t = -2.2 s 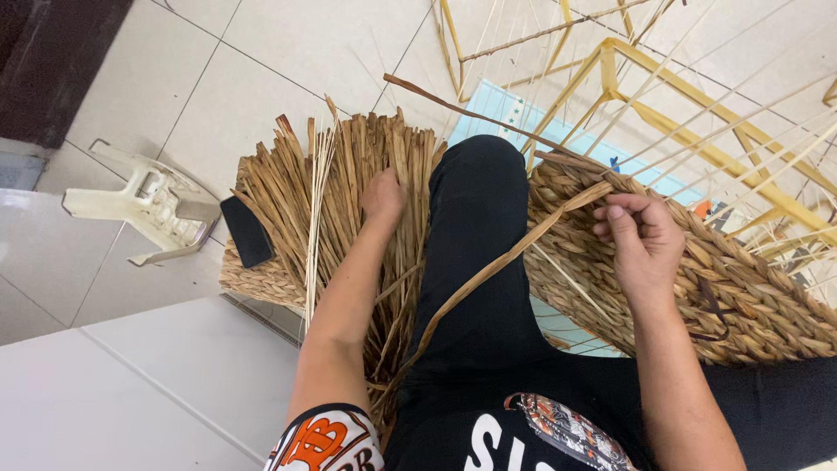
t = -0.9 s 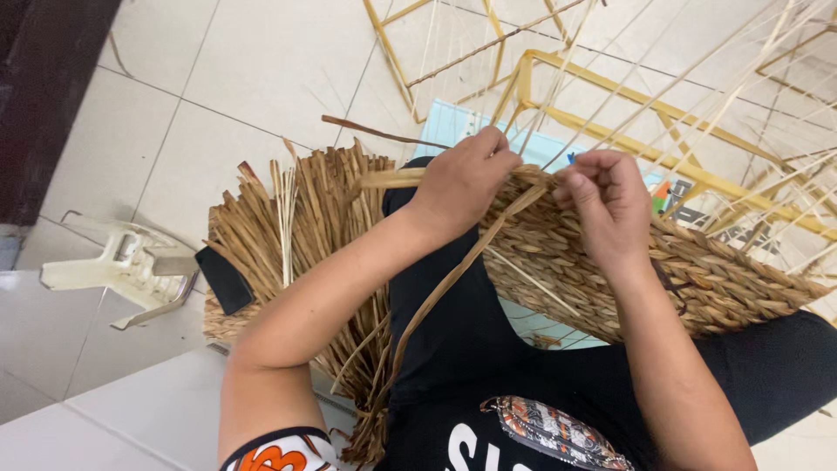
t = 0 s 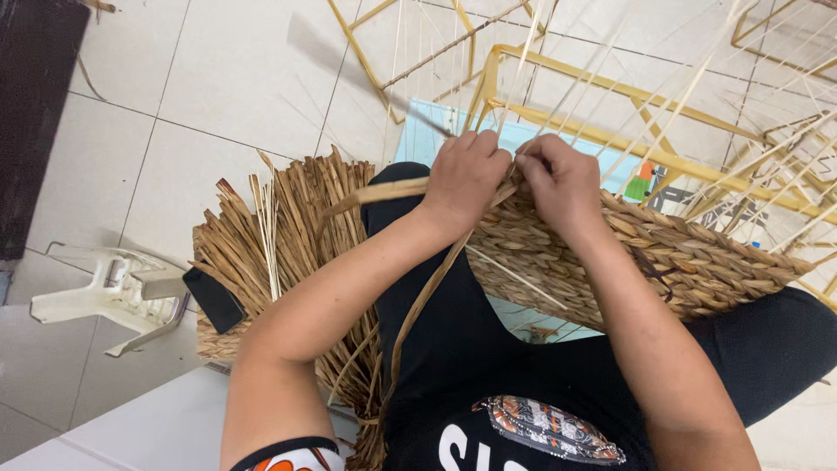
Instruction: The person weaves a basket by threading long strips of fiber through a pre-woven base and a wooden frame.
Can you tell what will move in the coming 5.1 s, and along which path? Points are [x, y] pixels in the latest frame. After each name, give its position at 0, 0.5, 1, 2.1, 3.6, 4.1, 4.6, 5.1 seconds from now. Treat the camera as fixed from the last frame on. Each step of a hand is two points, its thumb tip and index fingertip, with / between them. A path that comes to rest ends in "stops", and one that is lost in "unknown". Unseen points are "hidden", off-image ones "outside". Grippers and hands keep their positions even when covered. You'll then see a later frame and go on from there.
long tan fiber strip: [429, 288] [300, 197] [392, 134] [437, 164] hidden [347, 175] [343, 179] [358, 181]
wide golden fiber strip: [379, 192] [377, 184] [378, 188] [357, 197] [458, 154] [442, 39] [448, 74] [453, 44]
short dark-tipped fiber strip: [412, 115] [362, 132] [365, 124] [370, 192] [324, 147] [357, 163] [344, 160] [316, 167]
left hand: [501, 172]/[500, 166] [491, 147]/[490, 142] [485, 179]/[485, 172] [482, 169]/[506, 160] [443, 146]/[433, 137] [469, 147]/[464, 135] [472, 147]/[474, 132] [464, 148]/[443, 121]
right hand: [524, 156]/[524, 156] [523, 159]/[526, 160] [496, 157]/[500, 149] [500, 148]/[502, 140] [471, 173]/[484, 161] [487, 157]/[497, 151] [488, 163]/[494, 157] [491, 149]/[498, 145]

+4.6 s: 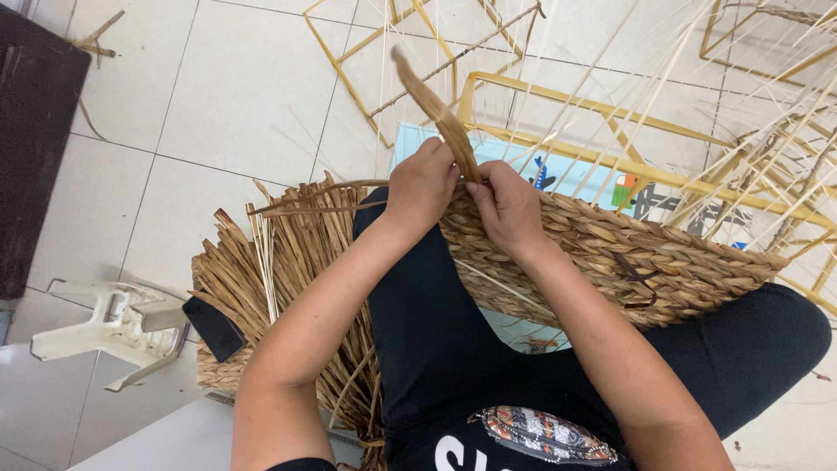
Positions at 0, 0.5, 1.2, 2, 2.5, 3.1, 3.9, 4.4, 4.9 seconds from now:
long tan fiber strip: [324, 208] [338, 209] [338, 209] [338, 209] [338, 209] [338, 209] [338, 209] [308, 136] [385, 358]
wide golden fiber strip: [429, 99] [431, 74] [423, 117] [467, 148] [507, 155] [310, 137] [632, 183] stops
short dark-tipped fiber strip: [327, 188] [300, 196] [300, 196] [300, 196] [300, 196] [300, 196] [300, 196] [338, 201] [410, 259]
left hand: [456, 166]/[457, 152] [450, 166]/[429, 142] [461, 161]/[468, 144] [443, 127]/[445, 131] [418, 131]/[424, 115] [216, 123]/[245, 118] [456, 215]/[445, 203] [441, 194]/[431, 183] [436, 182]/[424, 171]
right hand: [472, 181]/[478, 175] [474, 168]/[481, 164] [472, 168]/[480, 129] [473, 171]/[491, 164] [643, 175]/[580, 178] [566, 200]/[532, 217] [577, 165]/[535, 193] [575, 164]/[535, 194] [569, 165]/[532, 194]

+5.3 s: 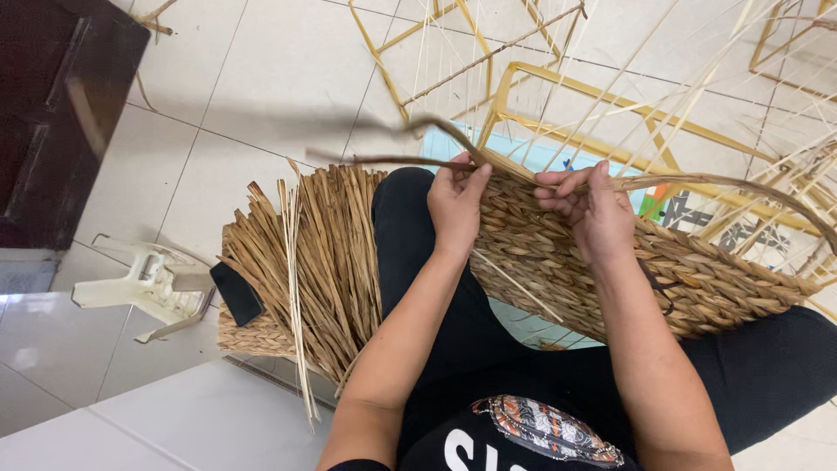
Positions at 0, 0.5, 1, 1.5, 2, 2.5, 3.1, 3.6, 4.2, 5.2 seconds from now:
long tan fiber strip: [379, 126] [401, 312] [286, 90] [455, 44] [443, 40] [472, 32] [535, 144] [543, 323] [582, 294] [582, 294]
wide golden fiber strip: [674, 179] [672, 176] [651, 193] [512, 305] [518, 336] [518, 336] [518, 336] [712, 149] [707, 180] [728, 209]
short dark-tipped fiber strip: [392, 160] [391, 126] [404, 75] [484, 86] [483, 93] hidden hidden [482, 232] [496, 246] [496, 246]
left hand: [486, 168]/[475, 157] [464, 159]/[472, 155] [464, 152]/[473, 147] [475, 138]/[480, 142] [482, 143]/[496, 150] [480, 145]/[499, 147] [475, 150]/[472, 148] [509, 154]/[507, 146] [495, 157]/[495, 144] [513, 151]/[506, 149]
right hand: [606, 164]/[566, 191] [609, 160]/[567, 187] [592, 174]/[557, 188] [489, 253]/[488, 232] [514, 152]/[501, 141] [491, 165]/[487, 158] [511, 225]/[507, 209] [489, 252]/[491, 219] [534, 159]/[521, 147] [582, 202]/[589, 199]

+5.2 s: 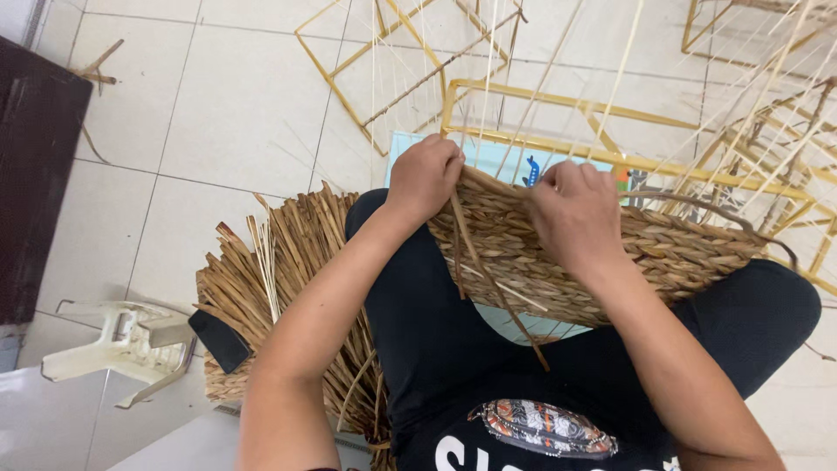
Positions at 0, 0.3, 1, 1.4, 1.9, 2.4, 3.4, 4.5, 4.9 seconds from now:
long tan fiber strip: [497, 288] [497, 288] [571, 192] [632, 104] [594, 95] [518, 205] [522, 226] [517, 206] [639, 147]
wide golden fiber strip: [634, 195] [633, 187] [710, 232] [710, 232] [710, 232] [710, 232] [671, 189] [687, 220] [725, 244]
short dark-tipped fiber strip: [458, 255] [458, 255] [516, 178] [549, 171] [494, 195] hidden hidden hidden hidden
left hand: [460, 159]/[453, 158] [466, 167]/[468, 164] [469, 177]/[471, 168] [475, 170]/[476, 165] [473, 168]/[471, 173] [479, 172]/[482, 169] [488, 174]/[492, 171] [500, 176]/[504, 173] [509, 180]/[507, 177]
right hand: [532, 199]/[537, 195] [494, 216]/[504, 222] [492, 177]/[479, 156] [507, 198]/[501, 170] [521, 196]/[520, 190] [525, 230]/[535, 210] [535, 194]/[535, 164] [523, 224]/[536, 211] [527, 198]/[530, 195]

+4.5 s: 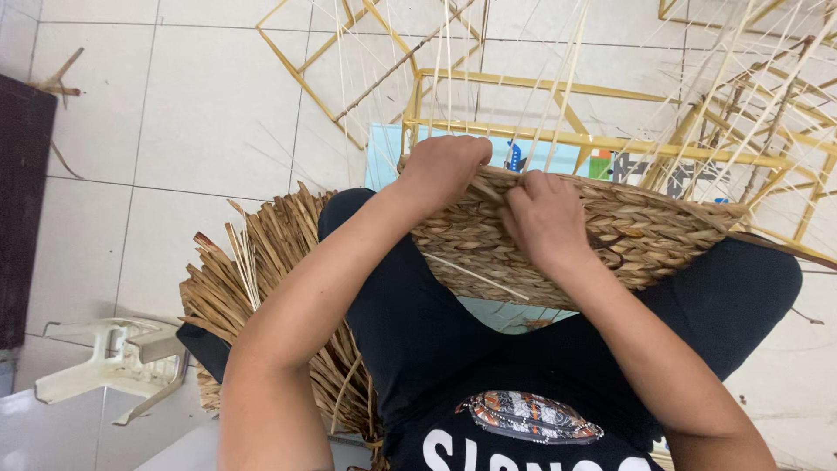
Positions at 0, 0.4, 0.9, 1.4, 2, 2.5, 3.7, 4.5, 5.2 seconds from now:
long tan fiber strip: [494, 194] [612, 125] [587, 136] [508, 180] [526, 206] [541, 228] hidden [606, 138] [591, 183]
wide golden fiber strip: [654, 199] [693, 220] [693, 220] [693, 220] [682, 252] [653, 158] [678, 204] [712, 229] [616, 226]
left hand: [476, 165]/[480, 161] [485, 168]/[483, 164] [479, 170]/[475, 165] [486, 166]/[483, 169] [490, 187]/[500, 170] [493, 186]/[492, 179] [510, 176]/[515, 170] [510, 182]/[509, 172] [521, 173]/[516, 171]
right hand: [502, 211]/[515, 197] [501, 185]/[504, 183] [508, 182]/[495, 191] [520, 188]/[527, 170] [531, 193]/[536, 186] [520, 154]/[512, 156] [523, 216]/[539, 203] [534, 178]/[524, 173] [537, 191]/[546, 188]

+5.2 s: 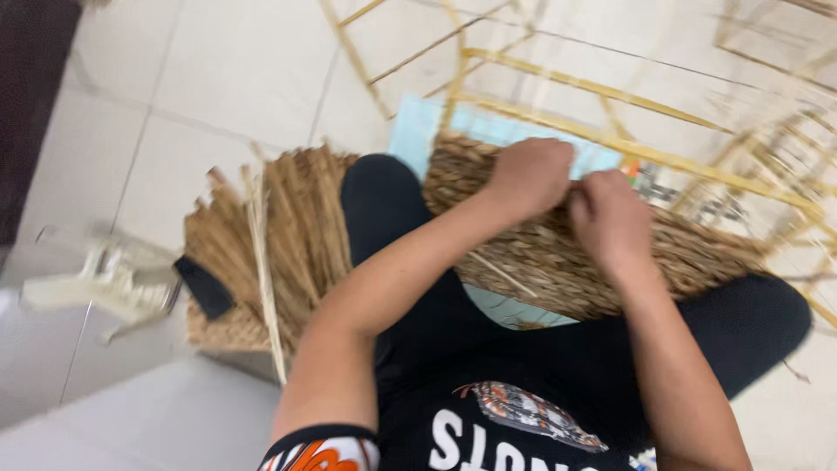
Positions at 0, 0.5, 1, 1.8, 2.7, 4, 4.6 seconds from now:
long tan fiber strip: [634, 193] [618, 220] [606, 208] [606, 208] [606, 208] hidden hidden
wide golden fiber strip: [656, 241] [585, 226] [562, 302] stops
long pale bent fiber strip: hidden hidden hidden [231, 191] [649, 315] [741, 323] [782, 277]
left hand: [561, 173]/[555, 170] [575, 172]/[576, 163] [319, 189]/[320, 189] [262, 183]/[264, 180] [431, 211]/[442, 200] [579, 239]/[574, 240] [545, 195]/[546, 190]
right hand: [575, 194]/[584, 192] [623, 260]/[642, 252] [621, 319]/[638, 297] [572, 293]/[574, 269] [693, 333]/[726, 329] [597, 254]/[602, 241] [563, 183]/[571, 170]

